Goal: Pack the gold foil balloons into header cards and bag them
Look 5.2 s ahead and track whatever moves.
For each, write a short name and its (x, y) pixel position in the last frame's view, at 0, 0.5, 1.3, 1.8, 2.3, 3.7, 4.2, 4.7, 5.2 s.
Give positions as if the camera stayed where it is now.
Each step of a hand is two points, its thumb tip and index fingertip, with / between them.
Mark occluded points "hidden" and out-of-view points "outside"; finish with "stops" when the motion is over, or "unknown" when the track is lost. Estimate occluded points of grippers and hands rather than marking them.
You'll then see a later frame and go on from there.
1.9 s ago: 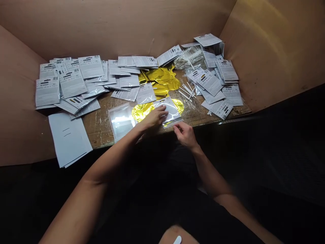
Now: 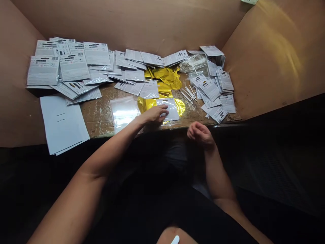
bagged balloon packet: (168, 109) (170, 121) (154, 59) stops
gold foil balloon: (152, 104) (152, 104) (161, 110) (164, 119) (171, 102) (167, 109) (171, 142) (162, 128) (156, 154)
left hand: (164, 118)/(169, 116) (168, 131)/(167, 129) (157, 127)/(158, 122) (158, 115)/(159, 113) (165, 91)/(166, 94) (164, 110)/(162, 114) (167, 133)/(167, 132) (162, 133)/(156, 123) (152, 147)/(156, 146)
right hand: (188, 128)/(187, 133) (176, 134)/(175, 133) (169, 72)/(170, 78) (167, 105)/(169, 108) (183, 93)/(181, 96) (176, 113)/(179, 116) (172, 131)/(171, 130) (164, 131)/(164, 130) (156, 149)/(159, 149)

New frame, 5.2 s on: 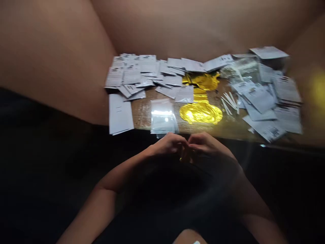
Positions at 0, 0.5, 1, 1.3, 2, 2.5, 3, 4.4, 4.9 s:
gold foil balloon: (186, 153) (174, 147) (159, 125) (176, 130) (194, 114) hidden hidden hidden hidden
white header card: (120, 113) (117, 111) (144, 98) (163, 117) (189, 126) (182, 119) (184, 125) (182, 133) (191, 134)
clear plastic bag: (164, 116) (164, 116) (164, 116) (164, 116) (164, 116) (164, 116) (164, 116) (165, 114) (186, 128)
left hand: (182, 146)/(185, 146) (116, 114)/(105, 113) (138, 114)/(144, 114) (160, 113)/(167, 117) (188, 114)/(182, 113) (180, 111)/(176, 111) (183, 118)/(178, 116) (168, 108)/(170, 112) (184, 118)/(177, 116)
right hand: (187, 148)/(189, 149) (176, 144)/(179, 145) (166, 121)/(169, 124) (180, 126)/(184, 130) (193, 120)/(195, 128) (226, 107)/(225, 110) (193, 118)/(193, 126) (185, 125)/(185, 132) (194, 126)/(193, 125)

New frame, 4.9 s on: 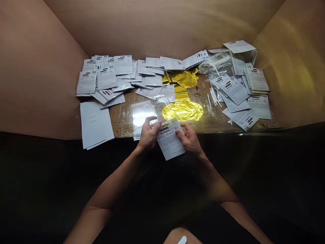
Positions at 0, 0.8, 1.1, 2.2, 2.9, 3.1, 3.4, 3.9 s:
white header card: (171, 139) (188, 128) (187, 127) (187, 113) (187, 126) (194, 102) (177, 61) (177, 61)
clear plastic bag: (168, 132) (188, 128) (187, 127) (188, 113) (187, 126) (194, 102) (177, 61) (177, 61)
left hand: (165, 122)/(159, 119) (187, 130)/(181, 117) (185, 142)/(187, 128) (185, 121)/(186, 121) (182, 130)/(185, 130) (174, 122)/(177, 119) (170, 128)/(173, 128) (166, 134)/(171, 134)
right hand: (175, 128)/(176, 126) (193, 133)/(192, 136) (193, 137)/(190, 145) (197, 123)/(192, 126) (194, 131)/(197, 133) (197, 103)/(201, 105) (184, 75)/(187, 76) (177, 74)/(176, 76)

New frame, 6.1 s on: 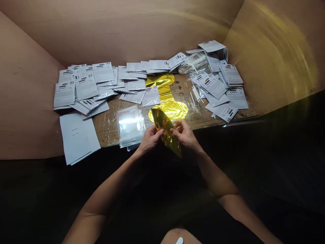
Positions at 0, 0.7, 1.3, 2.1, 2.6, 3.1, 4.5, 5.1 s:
gold foil balloon: (167, 131) (159, 134) (145, 143) (140, 138) (138, 135) (159, 142) hidden hidden
white header card: (79, 138) (79, 138) (79, 138) (56, 132) (128, 110) (149, 133) (148, 126) (152, 131)
left hand: (168, 131)/(168, 129) (162, 136)/(160, 128) (146, 141)/(148, 129) (59, 142)/(57, 143) (134, 129)/(133, 126) unknown
right hand: (169, 131)/(171, 127) (163, 133)/(164, 131) (154, 139)/(155, 140) unknown

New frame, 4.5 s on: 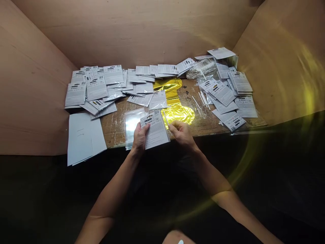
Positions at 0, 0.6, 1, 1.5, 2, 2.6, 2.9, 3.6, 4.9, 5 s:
white header card: (155, 129) (158, 136) (167, 134) (150, 158) (160, 147) (166, 131) (178, 128) (183, 122) (181, 118) (180, 120)
clear plastic bag: (133, 126) (133, 126) (137, 129) (133, 128) (141, 132) (165, 129) (179, 128) (184, 122) (181, 119) (180, 120)
left hand: (150, 123)/(148, 121) (151, 128)/(147, 126) (126, 127)/(121, 132) (118, 115)/(123, 121) (143, 126)/(148, 122) (161, 122)/(151, 118) (179, 132)/(173, 128) (185, 133)/(184, 131) (177, 130)/(181, 128) (178, 129)/(180, 129)
right hand: (167, 124)/(172, 131) (165, 129)/(164, 134) (174, 129)/(174, 135) (155, 141)/(156, 147) (167, 136)/(164, 133) (176, 137)/(175, 133) (185, 140)/(184, 141) (189, 137)/(189, 142) (178, 135)/(177, 138) (185, 134)/(183, 138)

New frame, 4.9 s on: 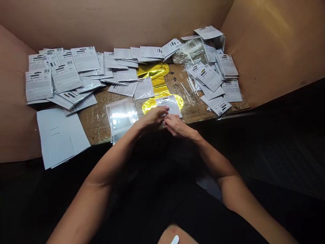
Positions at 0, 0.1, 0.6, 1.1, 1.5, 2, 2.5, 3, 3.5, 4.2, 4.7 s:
white header card: (169, 107) (168, 109) (170, 109) (175, 106) (174, 106) (168, 107) (168, 113) (169, 120) (169, 42) stops
clear plastic bag: (169, 107) (168, 109) (170, 109) (175, 106) (174, 106) (168, 107) (168, 113) (169, 120) (169, 42) stops
gold foil balloon: (161, 92) (161, 92) (161, 92) (161, 92) (161, 92) (161, 92) (161, 92) (161, 92) (161, 92) (163, 99) (163, 89)
left hand: (166, 119)/(169, 118) (166, 118)/(169, 118) (166, 118)/(169, 118) (166, 118)/(172, 116) (166, 121)/(171, 113) (165, 118)/(168, 120) (171, 134)/(167, 126) (165, 125)/(170, 124) (162, 132)/(166, 133) (154, 100)/(153, 94) (155, 72)/(158, 59)
right hand: (167, 124)/(166, 127) (173, 123)/(171, 127) (171, 128)/(171, 129) (164, 158)/(159, 158) outside (185, 136)/(180, 122) (179, 126)/(180, 127) (177, 120)/(180, 123) (172, 55)/(178, 62) (161, 86)/(163, 87) (163, 66)/(161, 68)

